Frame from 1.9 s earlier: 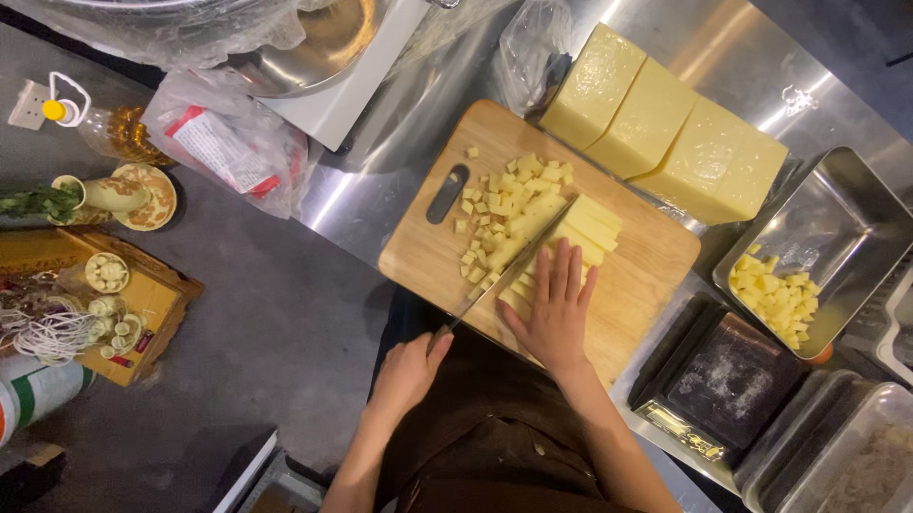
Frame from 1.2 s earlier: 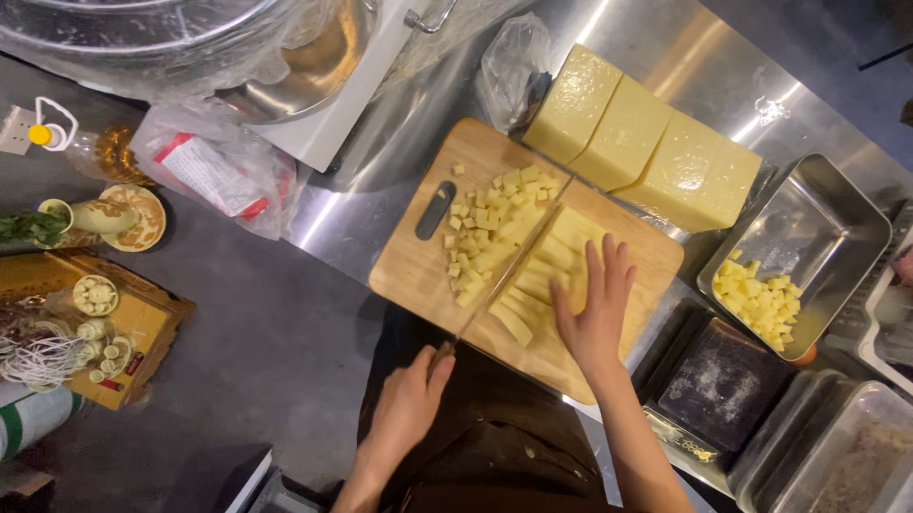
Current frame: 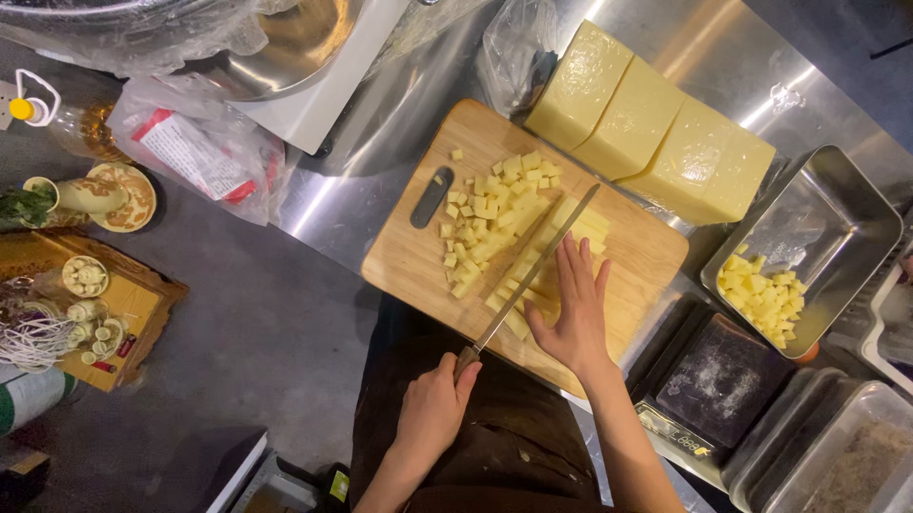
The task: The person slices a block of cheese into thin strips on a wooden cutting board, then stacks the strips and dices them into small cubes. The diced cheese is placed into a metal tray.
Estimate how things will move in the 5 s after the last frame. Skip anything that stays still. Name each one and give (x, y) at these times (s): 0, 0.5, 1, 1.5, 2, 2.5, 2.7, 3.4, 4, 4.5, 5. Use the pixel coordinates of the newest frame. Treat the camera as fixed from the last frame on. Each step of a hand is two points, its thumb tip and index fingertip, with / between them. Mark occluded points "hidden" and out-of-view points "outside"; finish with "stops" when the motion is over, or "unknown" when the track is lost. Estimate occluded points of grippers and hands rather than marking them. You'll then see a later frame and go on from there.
long kitchen knife: (525, 284) (525, 282) (523, 281) (523, 281) (533, 261) (523, 277) (524, 277) (522, 276) stops
left hand: (477, 363)/(457, 382) (477, 363)/(456, 381) (477, 362)/(456, 378) (478, 360)/(457, 374) (479, 360)/(457, 373) (475, 364)/(459, 360) (476, 365)/(460, 361) (475, 358)/(458, 359) (475, 354)/(458, 351) stops
right hand: (529, 307)/(563, 241) (527, 305)/(562, 241) (518, 305)/(556, 245) (534, 284)/(556, 240) (437, 272)/(448, 270) (413, 325)/(440, 323) (415, 323)/(441, 324) (416, 309)/(445, 322) (416, 305)/(446, 317) stops

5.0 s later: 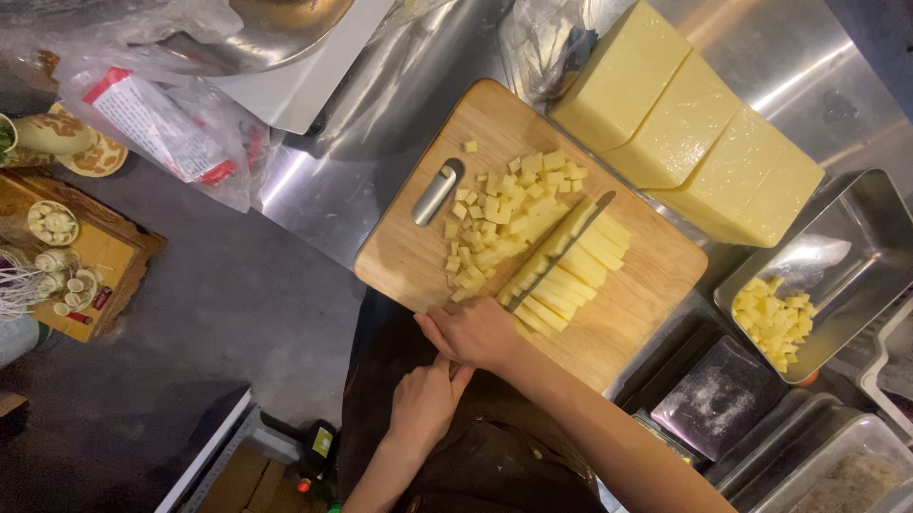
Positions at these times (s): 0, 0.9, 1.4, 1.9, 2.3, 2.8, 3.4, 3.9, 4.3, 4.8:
long kitchen knife: (531, 286) (528, 282) (522, 287) (517, 281) (521, 284) (517, 286) (511, 288) (511, 292) (508, 294) (479, 320)
left hand: (472, 366)/(451, 355) (472, 361)/(446, 370) (466, 359)/(442, 369) (467, 357)/(442, 370) (469, 357)/(440, 367) (464, 359)/(441, 364) (457, 358)/(439, 364) (460, 360)/(444, 363) (457, 359)/(439, 365) (432, 386)/(422, 391)
right hand: (416, 319)/(446, 329) (445, 341)/(457, 333) (544, 178)/(537, 141) (548, 191)/(537, 140) (555, 201)/(539, 145) (519, 323)/(562, 261) (486, 338)/(544, 280) (488, 336)/(545, 275) (487, 328)/(546, 274) (485, 328)/(542, 272)

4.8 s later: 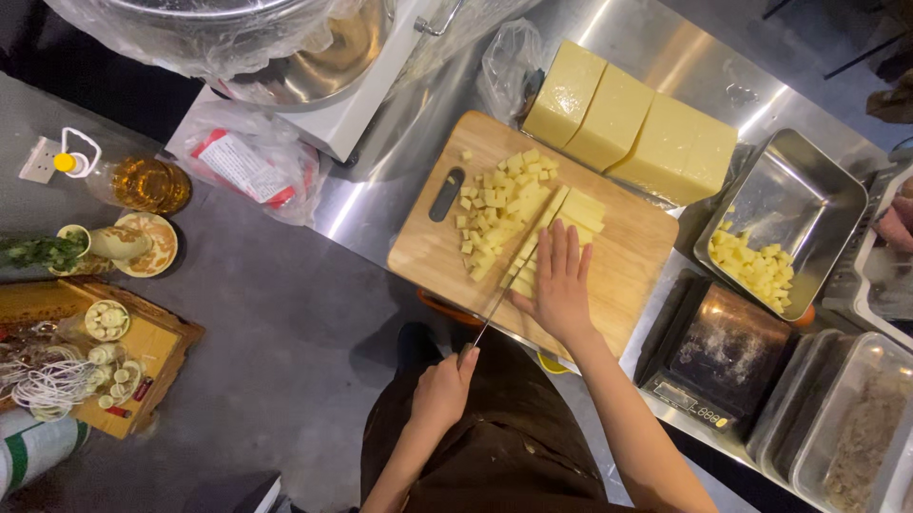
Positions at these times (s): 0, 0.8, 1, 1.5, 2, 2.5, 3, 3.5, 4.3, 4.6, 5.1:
long kitchen knife: (504, 289) (453, 378) (454, 363) (467, 346) (481, 326) (511, 278) (539, 267) stops
left hand: (474, 350)/(465, 367) (412, 448)/(399, 458) (408, 430)/(405, 442) (423, 410)/(415, 426) (441, 385)/(436, 412) (473, 350)/(463, 374) (500, 342)/(483, 369) stops
right hand: (510, 296)/(548, 232) (511, 295)/(550, 233) (510, 298)/(549, 235) (511, 302)/(552, 239) (510, 303)/(557, 240) (519, 304)/(579, 236) (572, 255)/(598, 213) (533, 311)/(576, 229) (519, 307)/(575, 243) stops

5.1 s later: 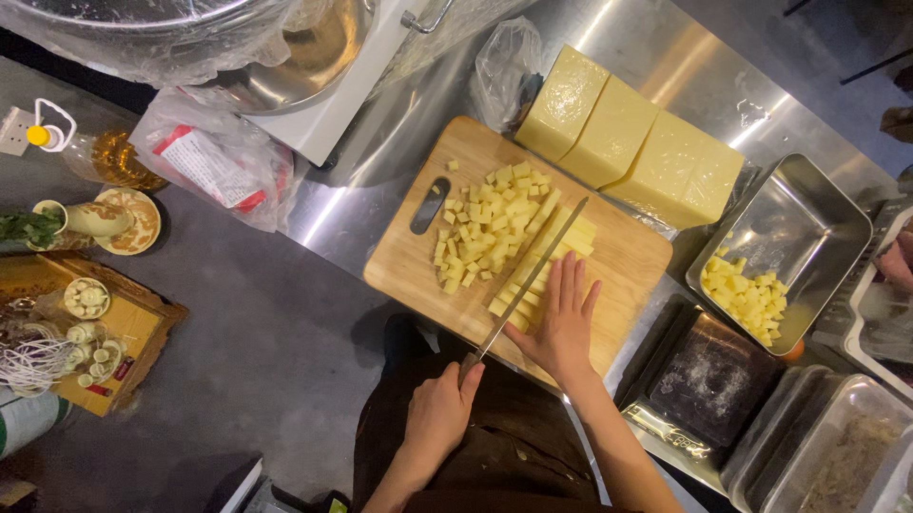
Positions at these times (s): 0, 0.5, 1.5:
left hand: (481, 365)/(461, 392) (483, 365)/(462, 386) (485, 359)/(469, 362)
right hand: (506, 326)/(562, 261) (535, 314)/(549, 266) (423, 323)/(450, 332)

